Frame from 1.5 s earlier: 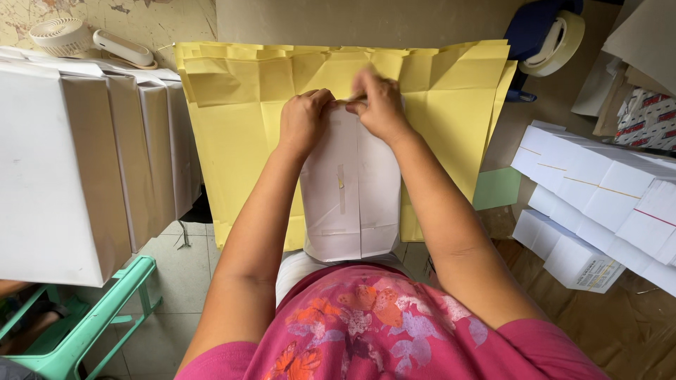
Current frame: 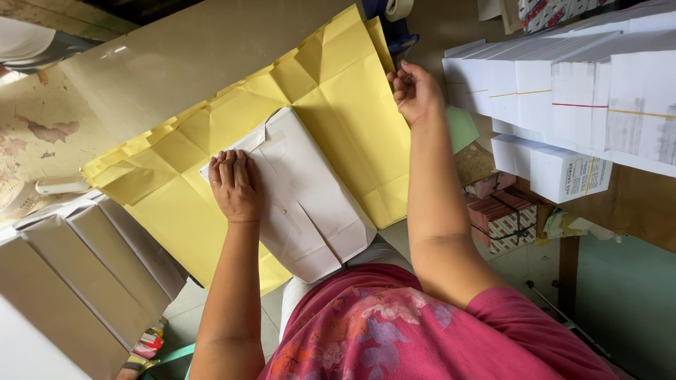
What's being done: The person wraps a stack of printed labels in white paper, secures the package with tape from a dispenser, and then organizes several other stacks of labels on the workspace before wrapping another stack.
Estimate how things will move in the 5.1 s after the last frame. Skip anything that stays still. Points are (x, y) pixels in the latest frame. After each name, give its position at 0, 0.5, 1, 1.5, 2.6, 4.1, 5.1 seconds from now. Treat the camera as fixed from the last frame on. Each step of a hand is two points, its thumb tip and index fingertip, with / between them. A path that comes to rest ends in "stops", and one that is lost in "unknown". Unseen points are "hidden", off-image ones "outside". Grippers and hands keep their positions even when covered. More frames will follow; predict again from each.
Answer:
white paper-wrapped package: (294, 195) (289, 202) (281, 208) (281, 206) (289, 181) (289, 216) (294, 225)
stack of yellow paper sheets: (264, 132) (264, 132) (264, 132) (264, 132) (270, 144) stops
piece of clear tape: hidden (383, 70) (250, 155) (255, 151) hidden hidden hidden
left hand: (242, 159)/(240, 152) (245, 164)/(240, 155) (239, 166)/(238, 159) (241, 163)/(239, 149) (282, 137)/(263, 131) (244, 171)/(248, 175) (263, 170)/(259, 171)
right hand: (406, 62)/(409, 70) (392, 74)/(386, 69) (244, 145)/(246, 149) (258, 154)/(264, 161) (289, 251)/(303, 242) (282, 155)/(284, 137) (279, 174)/(282, 146)

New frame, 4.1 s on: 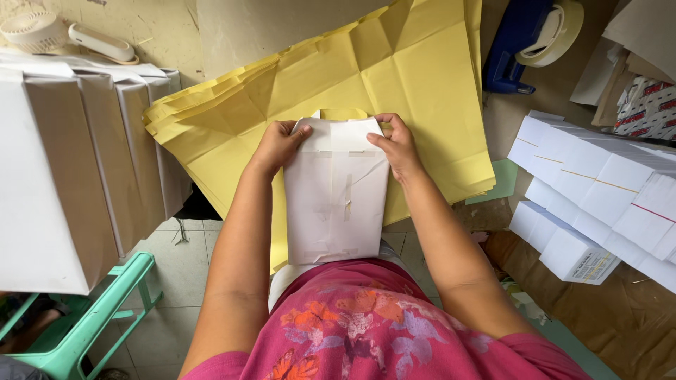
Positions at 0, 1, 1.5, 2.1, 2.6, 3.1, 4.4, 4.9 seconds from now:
white paper-wrapped package: (335, 192) (337, 203) (339, 204) (346, 199) (344, 199) (339, 201) (322, 214) (228, 218)
piece of clear tape: hidden hidden hidden hidden (482, 102) (341, 156) hidden hidden
left hand: (309, 129)/(307, 135) (330, 138)/(328, 137) (338, 153)/(330, 153) (338, 148)/(334, 147) (334, 149)/(335, 147) (336, 153)/(339, 140) (322, 185)/(293, 162) (261, 235)/(200, 229)
right hand: (364, 135)/(373, 118) (349, 150)/(367, 126) (474, 95)/(481, 94) (529, 115)/(530, 121) (484, 104)/(476, 110) (342, 147)/(339, 153) (371, 196)/(378, 197) (296, 216)/(295, 215)

